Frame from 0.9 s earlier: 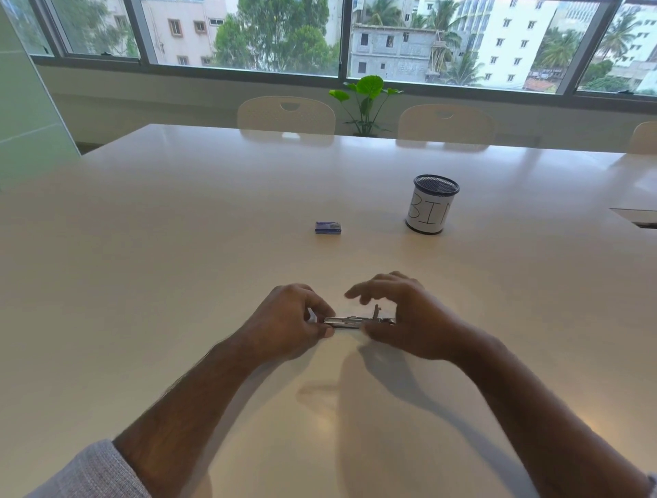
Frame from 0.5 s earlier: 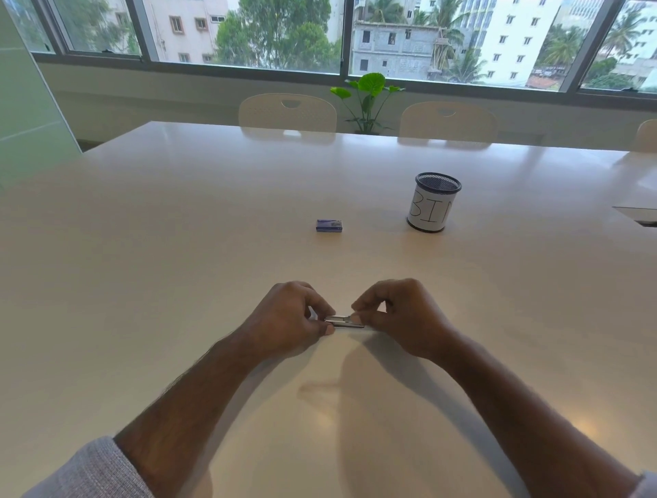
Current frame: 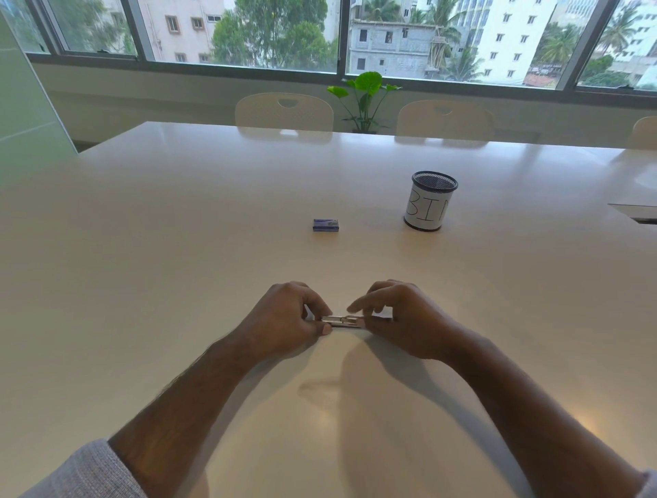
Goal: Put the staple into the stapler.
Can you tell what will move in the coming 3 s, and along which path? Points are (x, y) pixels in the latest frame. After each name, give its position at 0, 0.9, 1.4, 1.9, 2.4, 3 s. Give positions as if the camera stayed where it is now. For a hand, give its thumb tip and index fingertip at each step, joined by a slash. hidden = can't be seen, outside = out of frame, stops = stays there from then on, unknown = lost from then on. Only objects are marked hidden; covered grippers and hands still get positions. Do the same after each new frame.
small metal stapler with red tips: (355, 321) (365, 294) (364, 280) (360, 270) (356, 275) (363, 308)
left hand: (330, 327)/(332, 321) (330, 297)/(326, 289) (334, 282)/(335, 282) (353, 299)/(337, 246) (342, 284)/(339, 254) (349, 321)/(345, 293)
right hand: (358, 318)/(346, 309) (387, 286)/(399, 246) (355, 300)/(358, 255) (365, 283)/(360, 260) (362, 281)/(356, 262) (362, 316)/(352, 299)

